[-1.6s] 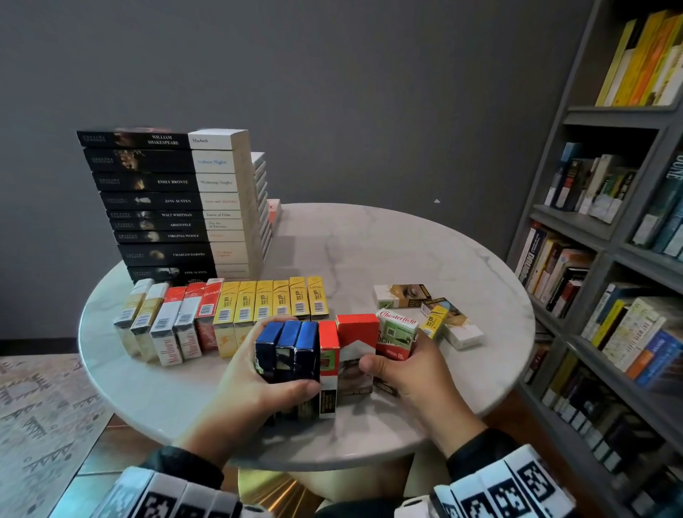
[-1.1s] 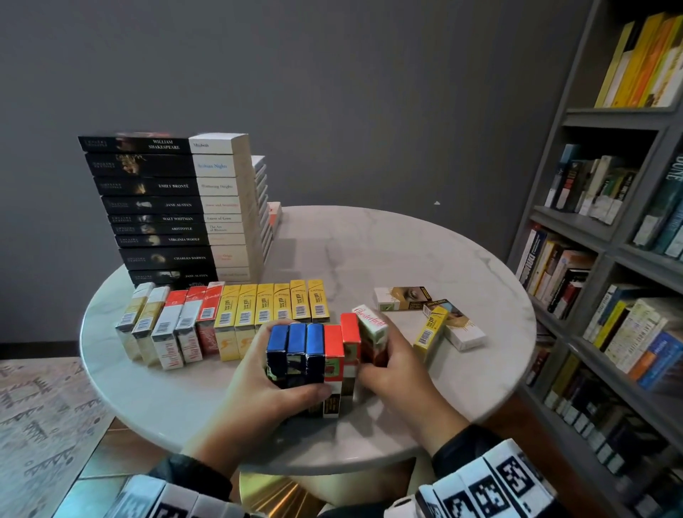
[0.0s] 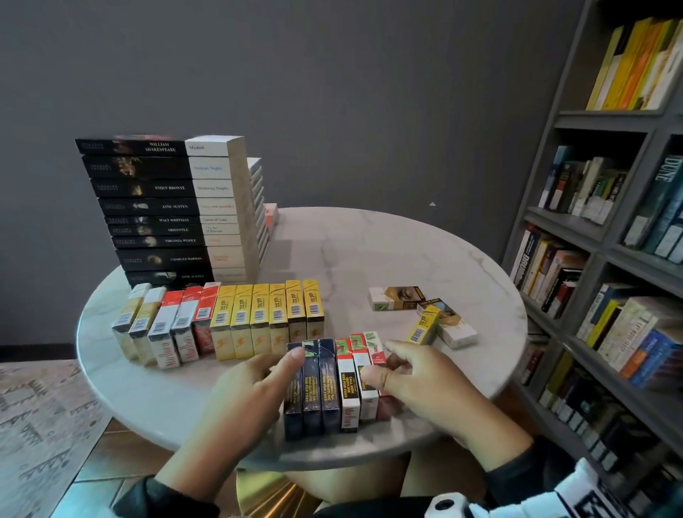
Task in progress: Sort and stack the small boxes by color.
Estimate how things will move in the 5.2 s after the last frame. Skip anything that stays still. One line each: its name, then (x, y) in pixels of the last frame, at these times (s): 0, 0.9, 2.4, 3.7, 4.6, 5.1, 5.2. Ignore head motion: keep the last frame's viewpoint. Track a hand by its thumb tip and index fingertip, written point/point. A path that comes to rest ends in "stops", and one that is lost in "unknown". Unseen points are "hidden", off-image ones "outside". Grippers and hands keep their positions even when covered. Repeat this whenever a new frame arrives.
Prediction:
bunch of blue cigarette packs: (312, 387) (320, 375) stops
yellow cigarette pack: (425, 326) (416, 340) (411, 304) (278, 398) stops
white and gold Marlboro pack: (450, 324) (450, 324) hidden (432, 274) (254, 303) (273, 313) (275, 314)
white and gold Marlboro pack: (397, 297) (397, 297) (397, 297) (397, 297) (390, 298) (406, 312) (406, 314)
left hand: (304, 343)/(293, 341) (338, 394)/(316, 325) (369, 344)/(354, 299) (307, 337)/(284, 292) (253, 323)/(270, 297) (280, 330)/(289, 310) (281, 332)/(290, 307)
right hand: (355, 369)/(356, 356) (376, 343)/(381, 292) (413, 323)/(418, 274) (451, 284)/(434, 279) (399, 315)/(394, 300) (417, 335)/(405, 310) (421, 341)/(410, 325)

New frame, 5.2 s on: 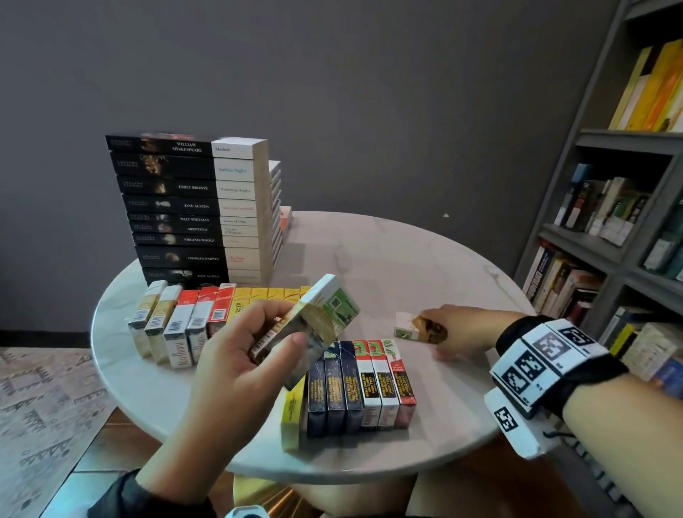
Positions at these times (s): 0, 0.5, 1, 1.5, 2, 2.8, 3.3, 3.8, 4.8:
bunch of blue cigarette packs: (334, 389) (334, 389) (334, 389) (334, 389) (339, 390) (348, 393) (332, 372) (335, 371) (330, 353)
pair of red cigarette packs: (377, 382) (377, 382) (377, 382) (377, 382) (377, 382) (390, 391) (380, 377) (386, 383) (374, 358)
red and white Chesterfield pack: (401, 381) (401, 381) (401, 381) (401, 381) (401, 381) (416, 391) (409, 376) (416, 382) (401, 357)
yellow cigarette pack: (293, 411) (293, 411) (293, 411) (293, 411) (293, 411) (317, 389) (298, 362) (304, 366) (294, 348)
white and gold Marlboro pack: (307, 328) (308, 328) (315, 329) (376, 337) (444, 317) (442, 389) (445, 368) (444, 367) (438, 355)
white and gold Marlboro pack: (420, 328) (461, 296) (417, 382) (421, 386) (426, 392) (430, 393) (425, 363) (424, 357) (420, 355)
left hand: (304, 343)/(313, 317) (295, 347)/(299, 284) (340, 374)/(318, 287) (401, 365)/(362, 292) (411, 350)/(385, 298) (334, 383)/(313, 377) (321, 385)/(295, 346) (357, 418)/(301, 332) (349, 379)/(288, 316)
right hand: (435, 357)/(424, 339) (470, 307)/(451, 277) (424, 364)/(406, 358) (398, 416)/(390, 344) (445, 338)/(442, 305) (428, 369)/(424, 367) (415, 394)/(436, 359) (394, 426)/(419, 340) (391, 380)/(420, 325)

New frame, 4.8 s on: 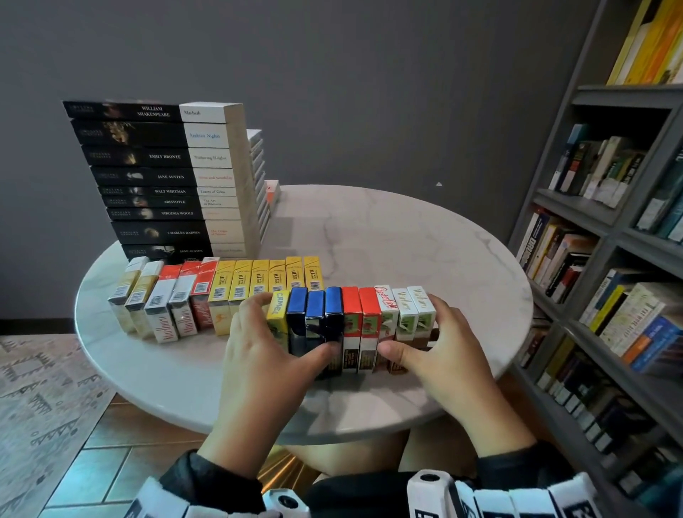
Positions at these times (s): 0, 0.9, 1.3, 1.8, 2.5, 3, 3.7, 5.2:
bunch of blue cigarette packs: (316, 320) (359, 315) (371, 349) (372, 363) (375, 358) (381, 335) (399, 293) hidden
pair of red cigarette packs: (361, 324) (404, 292) (387, 318) (375, 330) (377, 327) (385, 305) (406, 268) hidden
red and white Chesterfield pack: (386, 320) (431, 275) (394, 293) (378, 305) (382, 305) (389, 284) (407, 246) hidden
yellow cigarette pack: (277, 316) (331, 332) hidden hidden (363, 381) (367, 354) (389, 313) hidden
white and gold Marlboro pack: (423, 316) (474, 258) (425, 261) (385, 262) (396, 256) (400, 242) (415, 212) hidden
white and gold Marlboro pack: (404, 317) (452, 265) (411, 279) (379, 287) (385, 288) (392, 270) (411, 234) hidden
left hand: (334, 344)/(271, 285) (386, 355)/(346, 306) (387, 376)/(363, 338) (387, 389)/(370, 339) (375, 342)/(352, 231) (357, 320)/(341, 214) (331, 221)/(335, 149) unknown
right hand: (377, 344)/(407, 289) (416, 318)/(459, 238) (390, 299)/(408, 234) (412, 253)/(367, 239) (366, 392)/(416, 318) (374, 356)/(408, 322) (404, 323)/(404, 312) unknown

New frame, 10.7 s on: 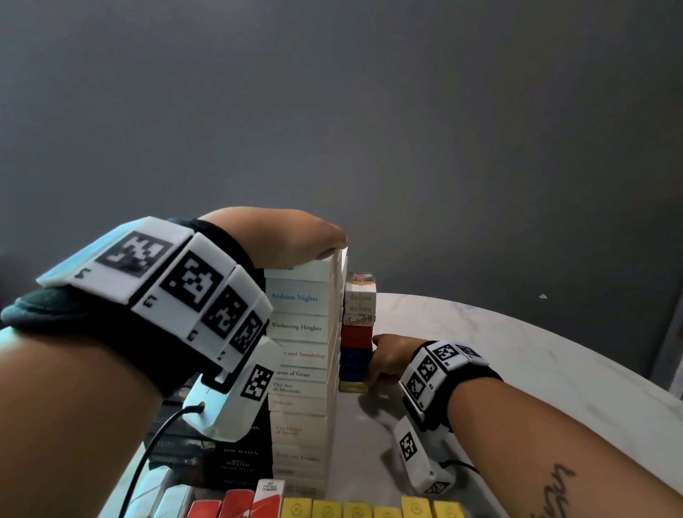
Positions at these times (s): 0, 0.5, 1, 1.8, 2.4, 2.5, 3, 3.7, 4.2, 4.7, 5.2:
left hand: (320, 245)/(317, 262) (339, 239)/(331, 251) (325, 237)/(321, 255) (334, 233)/(331, 252) (331, 232)/(329, 252) (330, 232)/(329, 253) (330, 232)/(329, 254) (333, 234)/(329, 253) (337, 233)/(331, 253) (334, 234)/(329, 255) (334, 238)/(326, 257)

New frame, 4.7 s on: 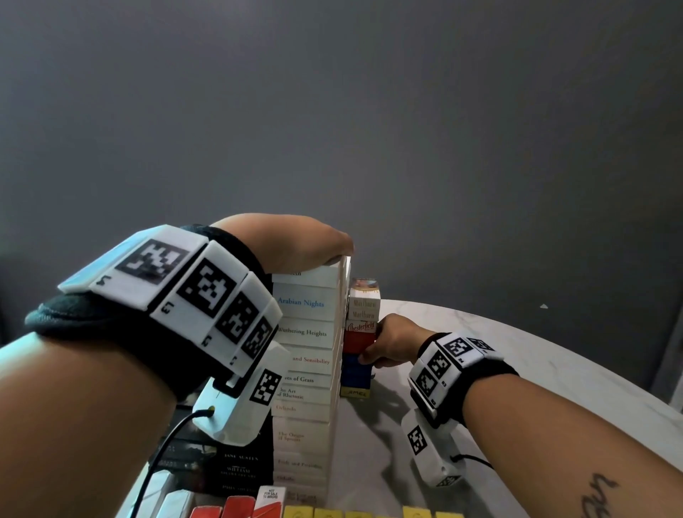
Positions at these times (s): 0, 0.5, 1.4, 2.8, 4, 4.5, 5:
left hand: (341, 241)/(335, 261) (340, 245)/(332, 263) (336, 244)/(330, 263) (335, 255)/(338, 264) (338, 240)/(332, 260) (341, 244)/(334, 261) (345, 246)/(338, 259)
right hand: (360, 361)/(362, 342) (367, 340)/(379, 334) (354, 318)/(363, 310) (363, 341)/(384, 282) (361, 332)/(380, 269) (358, 319)/(376, 269) (363, 339)/(378, 275)

